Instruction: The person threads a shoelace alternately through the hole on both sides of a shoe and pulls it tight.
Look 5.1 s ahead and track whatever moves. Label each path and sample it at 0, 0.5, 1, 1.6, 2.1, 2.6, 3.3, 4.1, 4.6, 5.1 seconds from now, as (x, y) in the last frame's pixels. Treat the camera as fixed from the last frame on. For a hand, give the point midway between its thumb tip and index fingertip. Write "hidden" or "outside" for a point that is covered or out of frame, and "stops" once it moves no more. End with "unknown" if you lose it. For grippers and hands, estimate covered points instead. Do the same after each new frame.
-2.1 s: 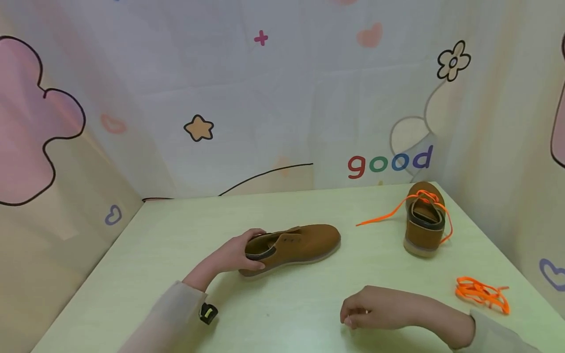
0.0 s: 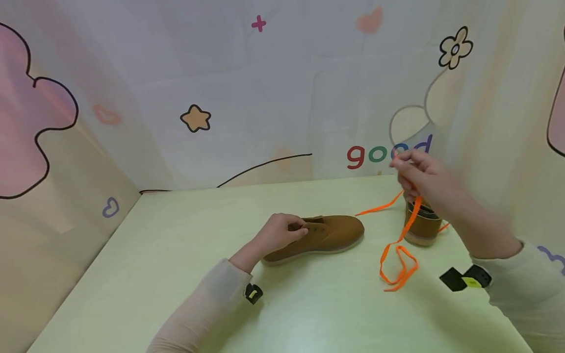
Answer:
orange shoelace: (400, 253) (368, 271) (361, 269) (340, 269) (338, 266) (335, 247) (332, 224) (340, 248) (335, 251) (333, 251)
left hand: (309, 228) (315, 226) (315, 231) (313, 234) (313, 234) (309, 236) (308, 233) (308, 214) stops
right hand: (385, 171) (330, 237) (322, 232) (318, 226) (321, 212) unknown

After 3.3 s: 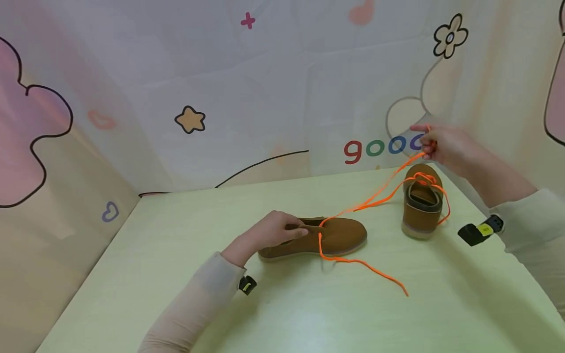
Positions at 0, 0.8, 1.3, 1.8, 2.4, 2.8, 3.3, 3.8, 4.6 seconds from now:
orange shoelace: (328, 222) (336, 245) (332, 248) (331, 249) (331, 238) (318, 224) (318, 224) (326, 238) (330, 247)
left hand: (305, 231) (305, 212) (304, 206) (303, 208) (304, 208) (305, 210) (304, 208) (306, 227) (306, 228)
right hand: (404, 136) (326, 216) (327, 218) (321, 214) (314, 205) (347, 112) (365, 111) (336, 225) (312, 228)

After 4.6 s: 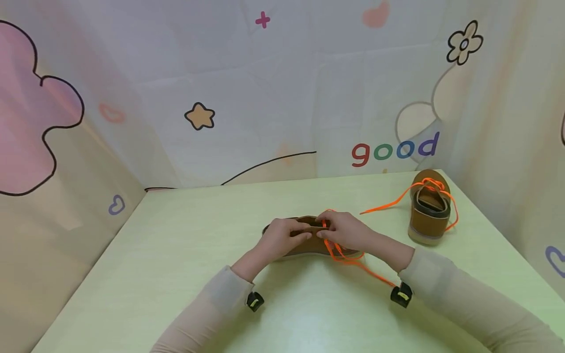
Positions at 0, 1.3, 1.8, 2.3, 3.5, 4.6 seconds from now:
orange shoelace: (335, 249) (325, 230) (326, 235) (329, 242) (330, 236) (328, 234)
left hand: (313, 229) (313, 233) (310, 232) (307, 215) (312, 214) (310, 208)
right hand: (319, 229) (296, 148) (285, 177) (380, 272) (326, 203) (315, 212)

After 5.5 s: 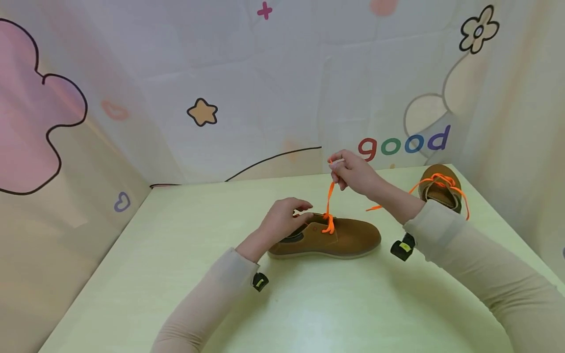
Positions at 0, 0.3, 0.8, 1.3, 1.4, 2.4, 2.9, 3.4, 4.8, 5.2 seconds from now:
orange shoelace: (329, 221) (330, 225) (329, 230) (305, 221) (304, 221) (316, 230) (321, 229) (322, 221) (320, 231) (321, 229)
left hand: (315, 212) (314, 226) (312, 226) (309, 227) (309, 226) (289, 215) (281, 218) (281, 219) (314, 211) (311, 214)
right hand: (327, 167) (323, 203) (317, 221) (309, 223) (309, 221) (321, 228) (295, 215) (315, 163) (324, 217) (315, 215)

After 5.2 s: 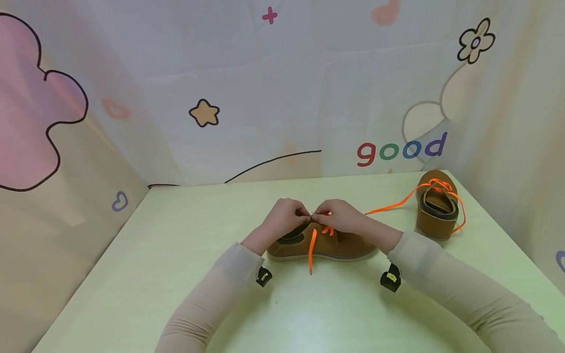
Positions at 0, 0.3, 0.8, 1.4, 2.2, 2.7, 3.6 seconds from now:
brown leather shoe: (323, 242) (323, 242) (324, 241) (323, 241) (324, 237) (349, 201) hidden
orange shoelace: (320, 231) (323, 227) (322, 222) (321, 223) (321, 220) (349, 186) hidden
left hand: (311, 216) (311, 217) (311, 218) (293, 223) (294, 230) (324, 205) unknown
right hand: (315, 217) (316, 206) (338, 125) (339, 193) (374, 219) (388, 245) unknown

